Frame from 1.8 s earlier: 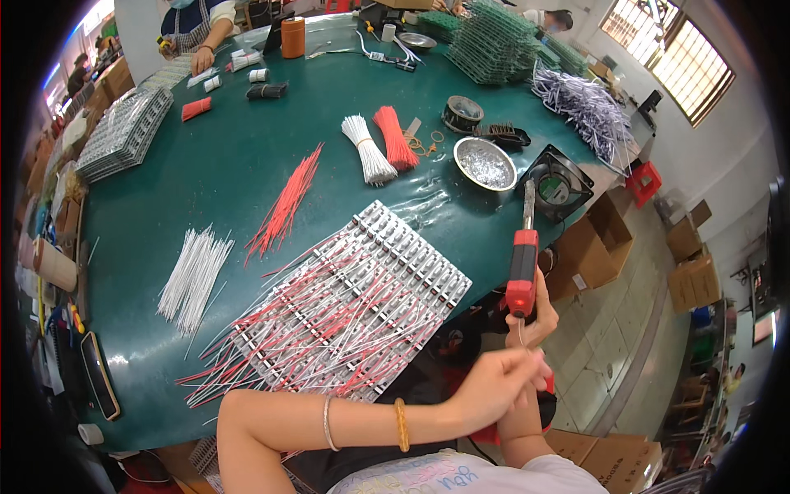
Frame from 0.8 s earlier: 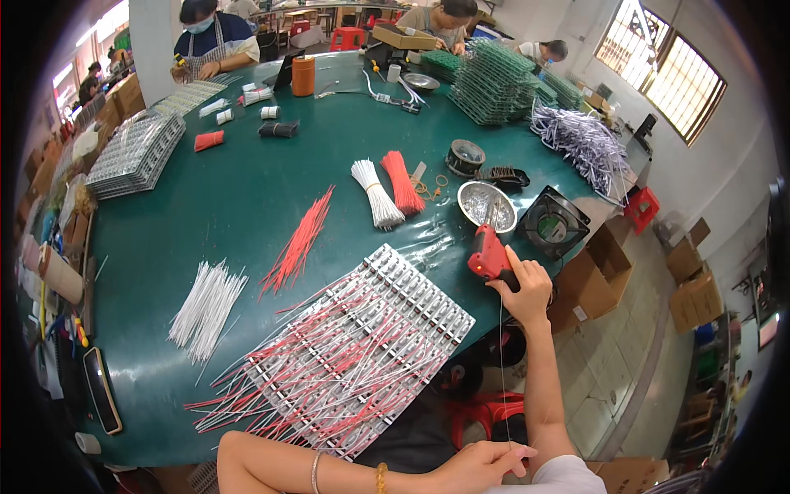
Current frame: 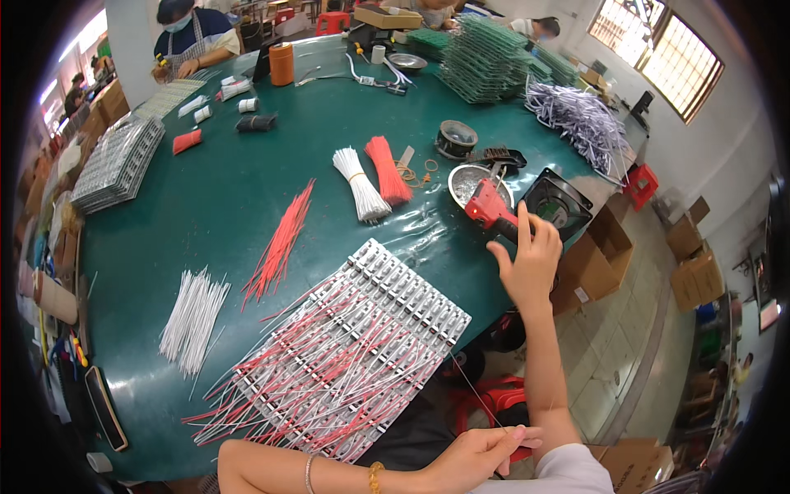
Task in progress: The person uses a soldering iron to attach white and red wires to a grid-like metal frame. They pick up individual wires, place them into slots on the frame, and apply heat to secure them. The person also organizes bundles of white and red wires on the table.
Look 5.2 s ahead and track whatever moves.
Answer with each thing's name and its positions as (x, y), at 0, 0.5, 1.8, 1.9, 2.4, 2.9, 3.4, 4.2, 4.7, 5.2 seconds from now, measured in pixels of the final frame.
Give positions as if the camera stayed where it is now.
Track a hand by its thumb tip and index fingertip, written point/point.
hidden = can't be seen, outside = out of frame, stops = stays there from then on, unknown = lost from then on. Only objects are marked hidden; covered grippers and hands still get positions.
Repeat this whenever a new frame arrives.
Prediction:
thin solder wire: (473, 389) (476, 395) (491, 277) (491, 277) (491, 277) (491, 277) (491, 277) (491, 277) (491, 277) hidden
black waist bag: hidden hidden (530, 421) (530, 421) (530, 421) (530, 421) (530, 421) (531, 427) (501, 427) (466, 432)
left hand: (521, 431)/(538, 432) (528, 428)/(556, 439) (269, 363)/(262, 346) (284, 342)/(272, 320) (287, 339)/(273, 320) (279, 351)/(270, 325) (271, 381)/(254, 344) (278, 415)/(265, 385) outside/(291, 479) outside/(290, 487)
right hand: (495, 241)/(523, 207) (504, 415)/(535, 361) (489, 337)/(492, 338) (430, 388)/(424, 395) (387, 413)/(382, 414) (428, 429)/(431, 430) (521, 431)/(521, 432) (556, 430)/(559, 430) (524, 422)/(526, 414) (489, 417)/(487, 410)

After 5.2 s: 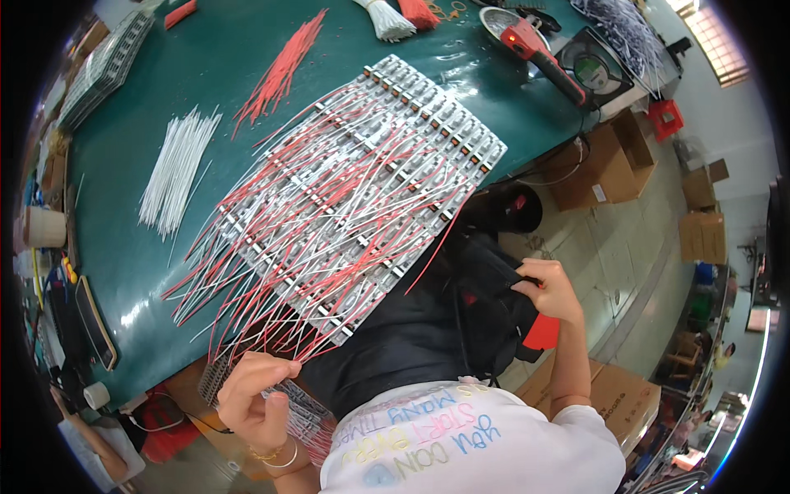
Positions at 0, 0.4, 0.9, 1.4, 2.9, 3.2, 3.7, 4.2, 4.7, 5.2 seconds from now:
black waist bag: (491, 303) (545, 321) (441, 332) (423, 340) (437, 332) (432, 309) (445, 311) (465, 322) (457, 304) (468, 297)
left hand: (288, 392)/(280, 365) (367, 425)/(376, 388) (375, 333)/(372, 330) (332, 316)/(342, 308) (335, 321)/(333, 314) (314, 323)/(313, 314) (313, 320)/(311, 305) (430, 290)/(427, 284) (441, 288)/(437, 283) (325, 350)/(323, 345)
right hand: (517, 289)/(516, 279) (568, 321)/(569, 312) (495, 325)/(484, 330) (345, 318)/(331, 288) (360, 314)/(338, 295) (488, 316)/(486, 314) (513, 340)/(511, 335) (500, 324)/(494, 325) (462, 325)/(451, 258) (453, 263)/(457, 256)

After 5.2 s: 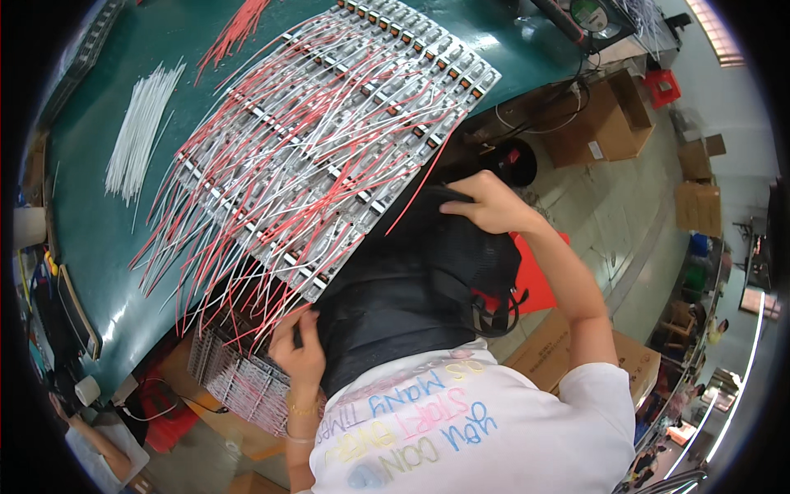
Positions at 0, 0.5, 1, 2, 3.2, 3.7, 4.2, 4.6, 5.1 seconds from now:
black waist bag: (463, 247) (565, 226) (548, 301) (514, 287) hidden hidden hidden hidden hidden
left hand: (307, 313)/(305, 308) (288, 352)/(281, 345) (283, 307)/(276, 291) (248, 277)/(243, 264) (235, 282)/(228, 270) (234, 286)/(226, 271) (285, 340)/(268, 323) (342, 299)/(324, 277) (262, 377)/(245, 363)
right hand: (446, 210)/(450, 202) (587, 224)/(586, 221) (565, 297)/(565, 287) (522, 320)/(519, 308) (487, 236)/(471, 238) (531, 214)/(519, 219) (437, 229)/(430, 201) (369, 258)/(363, 242) (376, 306)/(365, 277)

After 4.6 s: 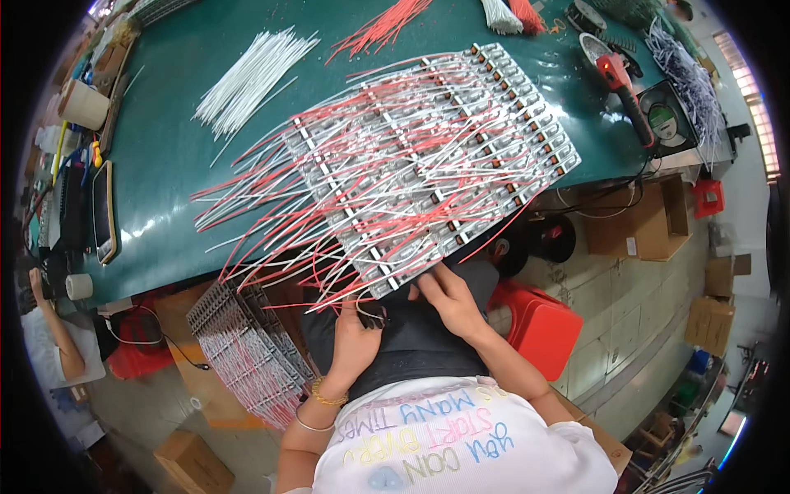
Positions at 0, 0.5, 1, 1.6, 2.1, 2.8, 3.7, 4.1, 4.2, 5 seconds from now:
thick bundle of white wires: (499, 12) (499, 12) (499, 12) (499, 12) (499, 12) (499, 12) (499, 12) (499, 12) (483, 6) outside
left hand: (374, 308)/(367, 282) (271, 351)/(260, 333) (360, 328)/(363, 311) (388, 333)/(387, 307) (388, 323)/(382, 305) (404, 336)/(393, 294) (192, 329)/(212, 329) (260, 75)/(259, 59) (260, 74)/(249, 41) outside
right hand: (417, 279)/(412, 264) (407, 324)/(407, 294) (406, 332)/(408, 323) (407, 332)/(399, 316) (412, 327)/(407, 315) (412, 333)/(403, 307) (553, 3)/(552, 11) (471, 10)/(500, 4) (471, 14)/(500, 10) outside

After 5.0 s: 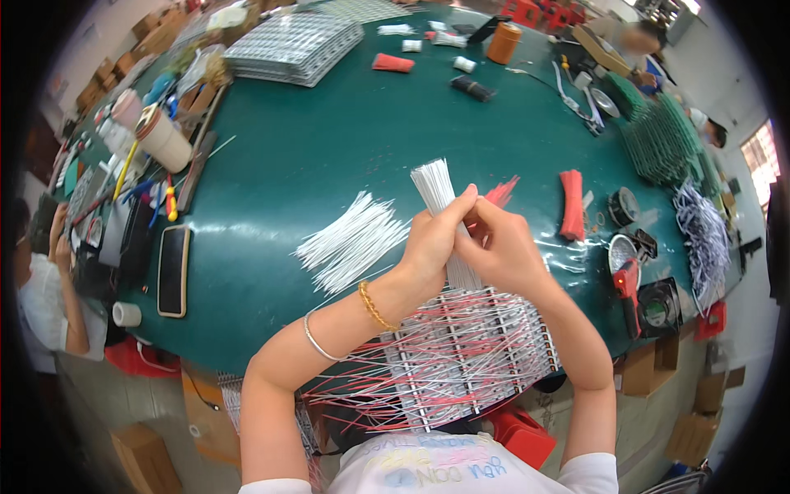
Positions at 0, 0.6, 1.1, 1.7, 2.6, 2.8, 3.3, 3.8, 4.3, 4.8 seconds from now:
thick bundle of white wires: (447, 220) (344, 229) (256, 219) (263, 222) (254, 239) (300, 240) (298, 239) (315, 229) (317, 228) (313, 219)
thinner bunch of white wires: (352, 241) (352, 241) (352, 241) (345, 247) (359, 213) (332, 218) hidden hidden hidden hidden
tan rubber band: hidden (373, 281) (391, 285) (408, 288) stops
left hand: (469, 191)/(483, 207) (355, 184)/(355, 210) (266, 182)/(265, 208) (279, 192)/(279, 216) (255, 208)/(262, 222) (308, 204)/(319, 219) (299, 206)/(310, 206) (345, 218)/(335, 209) (353, 231)/(338, 206) (348, 230)/(332, 204)
right hand: (458, 231)/(457, 218) (399, 293)/(411, 290) (403, 277)/(404, 268) (378, 245)/(353, 221) (368, 233)/(365, 222) (337, 237)/(338, 236) (316, 246)/(315, 238) (338, 159)/(295, 180) (285, 222)/(289, 176) (266, 254)/(283, 145)

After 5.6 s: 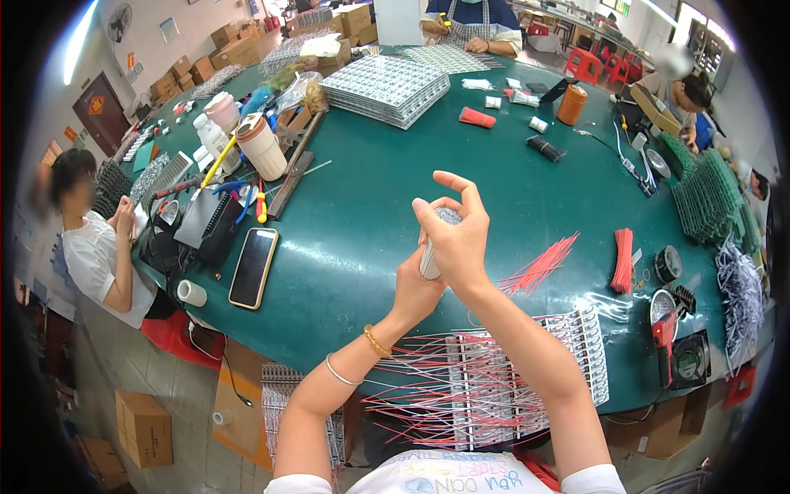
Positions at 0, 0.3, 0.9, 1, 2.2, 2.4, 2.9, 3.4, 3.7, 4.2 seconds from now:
thick bundle of white wires: (438, 237) (435, 243) (398, 251) (395, 250) (388, 264) (416, 278) (433, 284) (442, 285) (471, 300) (444, 280)
tan rubber band: (478, 316) (478, 316) (478, 316) (478, 316) (468, 304) (475, 268) (463, 287) (499, 285) (524, 284) (493, 274)
left hand: (451, 264)/(444, 250) (448, 269)/(441, 247) (423, 249)/(417, 256) (422, 248)/(417, 260) (406, 243)/(400, 260) (443, 266)/(445, 262) (458, 276)/(458, 278) (478, 296)/(475, 275) (484, 331)/(484, 319) (467, 301)/(465, 288)
right hand: (418, 204)/(434, 181) (411, 213)/(429, 185) (469, 212)/(473, 192) (487, 223)/(481, 218) (476, 312)/(479, 310) (483, 272)/(482, 276) (490, 293)/(474, 287) (483, 277)/(471, 230) (480, 341)/(483, 221) (493, 299)/(498, 300)

